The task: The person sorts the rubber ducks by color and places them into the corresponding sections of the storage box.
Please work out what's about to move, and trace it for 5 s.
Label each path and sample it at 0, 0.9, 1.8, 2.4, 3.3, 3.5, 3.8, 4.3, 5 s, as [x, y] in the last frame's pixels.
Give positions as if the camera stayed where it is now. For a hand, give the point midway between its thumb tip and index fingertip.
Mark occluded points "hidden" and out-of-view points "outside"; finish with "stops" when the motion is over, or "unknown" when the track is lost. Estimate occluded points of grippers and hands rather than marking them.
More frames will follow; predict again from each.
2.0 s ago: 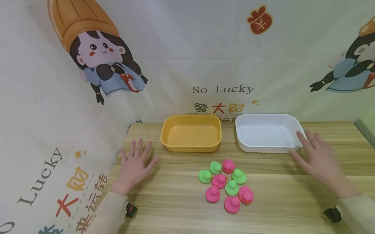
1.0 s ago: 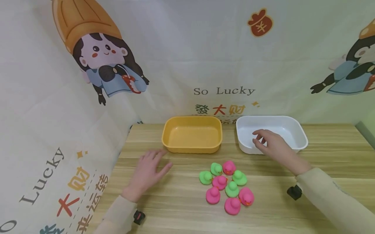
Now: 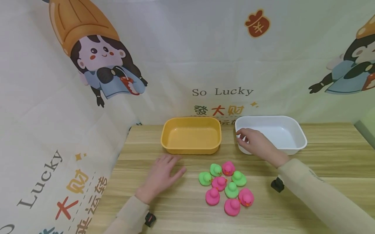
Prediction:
green rubber duck: [205, 179] [205, 179] [205, 179] [205, 178] [194, 162] [190, 155] [185, 147] [182, 141] [180, 136]
left hand: [180, 159] [187, 164] [199, 171] [203, 173] [191, 156] [187, 151] [183, 144] [179, 137] [178, 132]
right hand: [229, 136] [219, 135] [213, 133] stops

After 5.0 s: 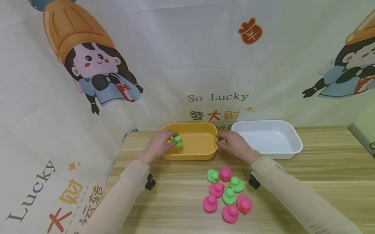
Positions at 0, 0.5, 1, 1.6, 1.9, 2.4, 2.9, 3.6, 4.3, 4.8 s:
left hand: [175, 137] [175, 137] [174, 137] [174, 139] [173, 136] [175, 136] [180, 145] [194, 164] [206, 172] [209, 172]

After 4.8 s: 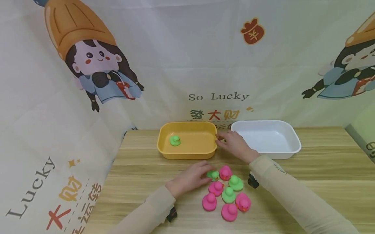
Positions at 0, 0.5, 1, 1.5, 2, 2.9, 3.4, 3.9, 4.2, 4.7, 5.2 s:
green rubber duck: [213, 175] [213, 175] [213, 175] [209, 174] [205, 172] [200, 160] [194, 151] [191, 142] [189, 137] [186, 132] [186, 127]
left hand: [208, 171] [209, 171] [209, 170] [205, 169] [202, 167] [197, 157] [192, 149] [188, 140] [187, 135] [185, 130] [184, 125]

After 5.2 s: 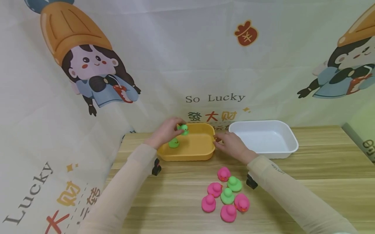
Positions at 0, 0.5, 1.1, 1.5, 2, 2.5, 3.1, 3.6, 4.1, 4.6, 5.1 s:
green rubber duck: [183, 129] [184, 129] [185, 136] [185, 138] [188, 139] stops
left hand: [181, 127] [182, 127] [182, 133] [182, 135] [186, 136] [186, 134] [190, 135] [201, 154] [217, 178] [221, 189] [222, 187]

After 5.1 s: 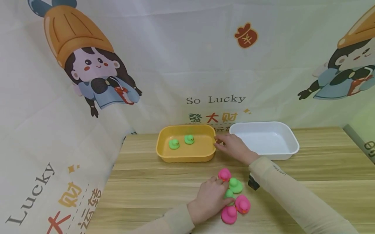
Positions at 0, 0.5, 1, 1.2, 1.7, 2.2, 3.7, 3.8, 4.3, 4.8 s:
green rubber duck: [230, 197] [228, 190] [212, 169] [204, 159] [188, 144] [176, 148] stops
left hand: [223, 188] [222, 183] [208, 163] [200, 154] [185, 141] [174, 144] [169, 146] [168, 146] [169, 145] [171, 144]

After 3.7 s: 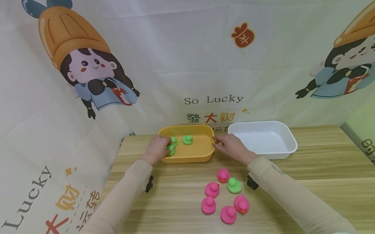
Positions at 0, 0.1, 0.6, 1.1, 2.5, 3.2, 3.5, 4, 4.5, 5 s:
left hand: [167, 147] [167, 147] [168, 146] [170, 145] [215, 175] [226, 178] [225, 178] [224, 180] [224, 179] [222, 176]

